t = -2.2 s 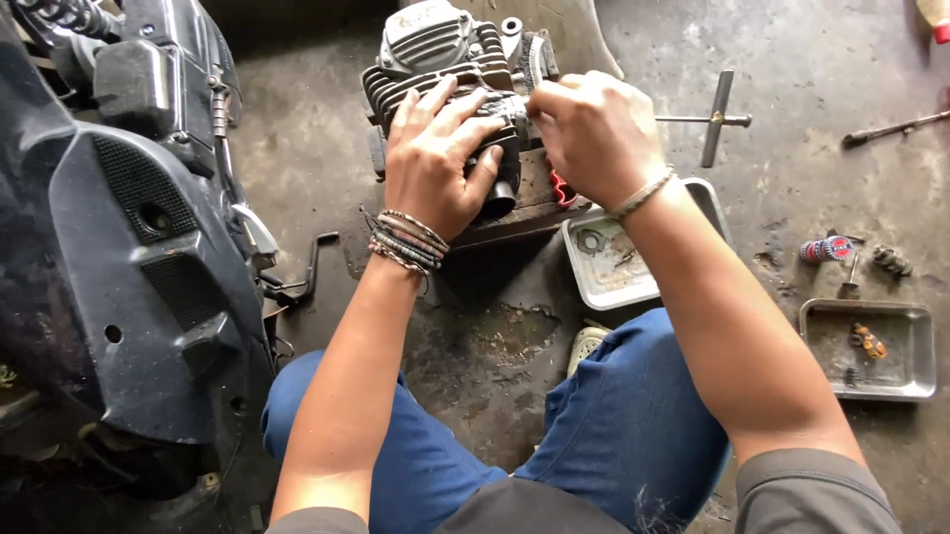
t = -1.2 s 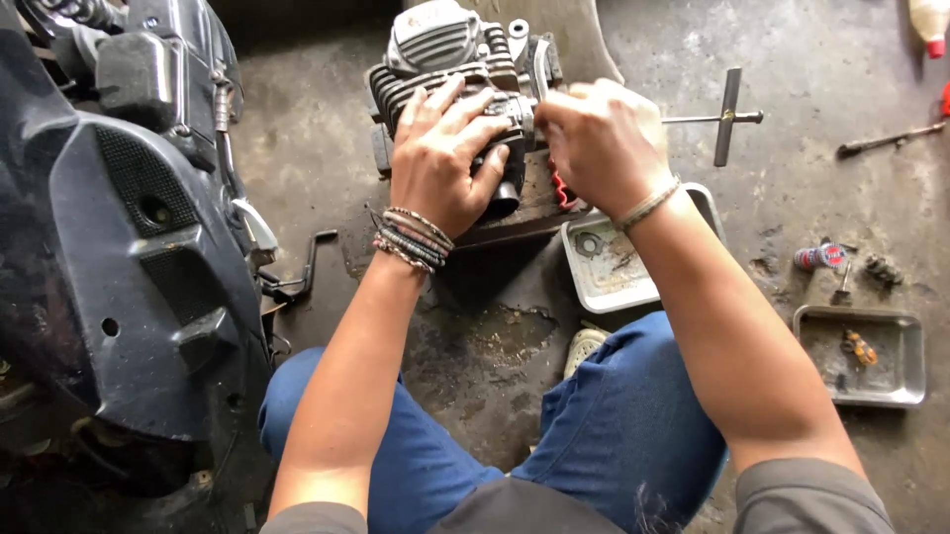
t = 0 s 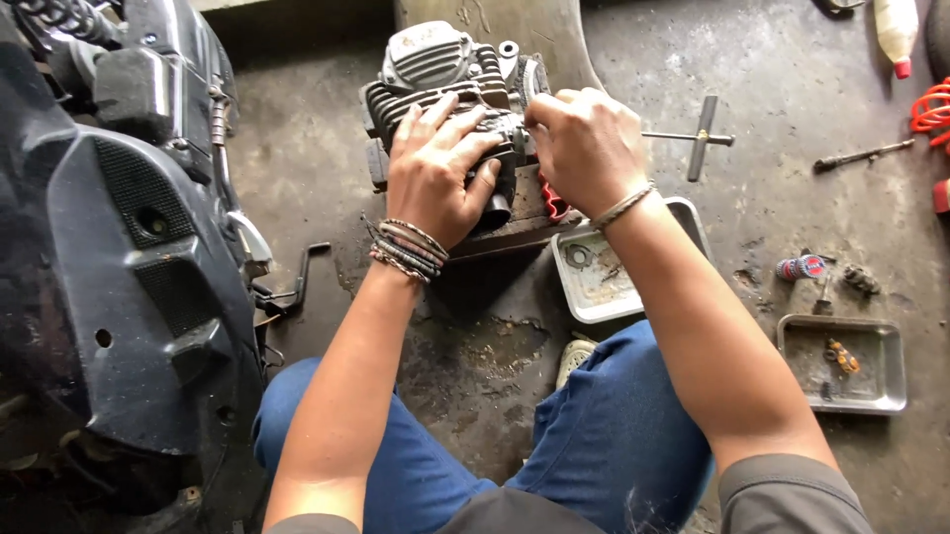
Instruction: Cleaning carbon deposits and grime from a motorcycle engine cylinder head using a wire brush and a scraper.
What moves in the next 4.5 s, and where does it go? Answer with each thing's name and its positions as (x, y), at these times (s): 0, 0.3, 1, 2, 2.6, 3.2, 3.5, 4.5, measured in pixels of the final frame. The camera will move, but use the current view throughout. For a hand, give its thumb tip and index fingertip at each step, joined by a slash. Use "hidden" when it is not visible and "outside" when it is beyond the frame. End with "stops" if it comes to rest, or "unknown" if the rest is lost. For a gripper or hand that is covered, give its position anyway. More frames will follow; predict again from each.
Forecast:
right hand: (538, 126)/(537, 123) (537, 125)/(537, 124) (541, 132)/(536, 132) (543, 137)/(544, 141) stops

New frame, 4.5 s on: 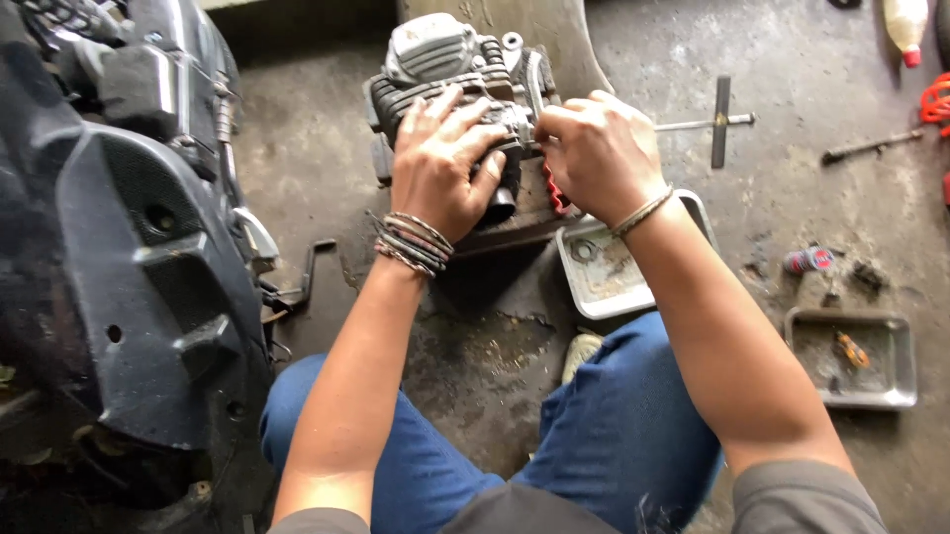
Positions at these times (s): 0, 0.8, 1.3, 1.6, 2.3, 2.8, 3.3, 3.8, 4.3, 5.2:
metal T-handle wrench: (687, 125) (672, 144) (681, 136) (677, 139) (679, 139) (683, 131) (683, 124) (683, 127) (680, 133) (682, 137)
right hand: (551, 144)/(550, 141) (545, 164)/(543, 159) (552, 161)/(550, 156) (548, 160)/(550, 154) (546, 150)/(547, 144) (548, 151)/(549, 148) (550, 139)/(551, 143) (550, 144)/(551, 147) (550, 140)/(550, 147) (554, 132)/(549, 133)

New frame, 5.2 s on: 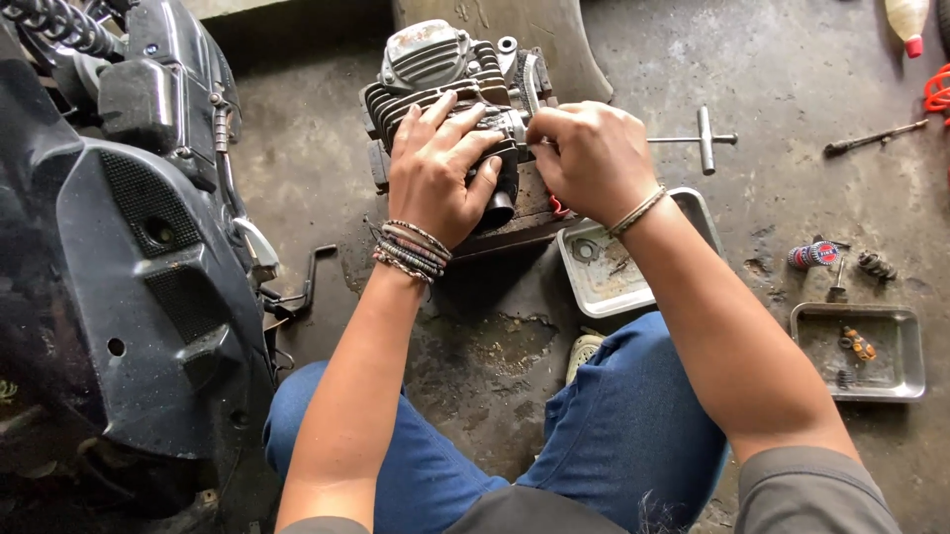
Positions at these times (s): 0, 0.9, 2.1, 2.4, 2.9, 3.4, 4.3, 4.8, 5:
metal T-handle wrench: (675, 139) (667, 157) (677, 142) (686, 135) (672, 145) (664, 141) (672, 135) (667, 137) (669, 145)

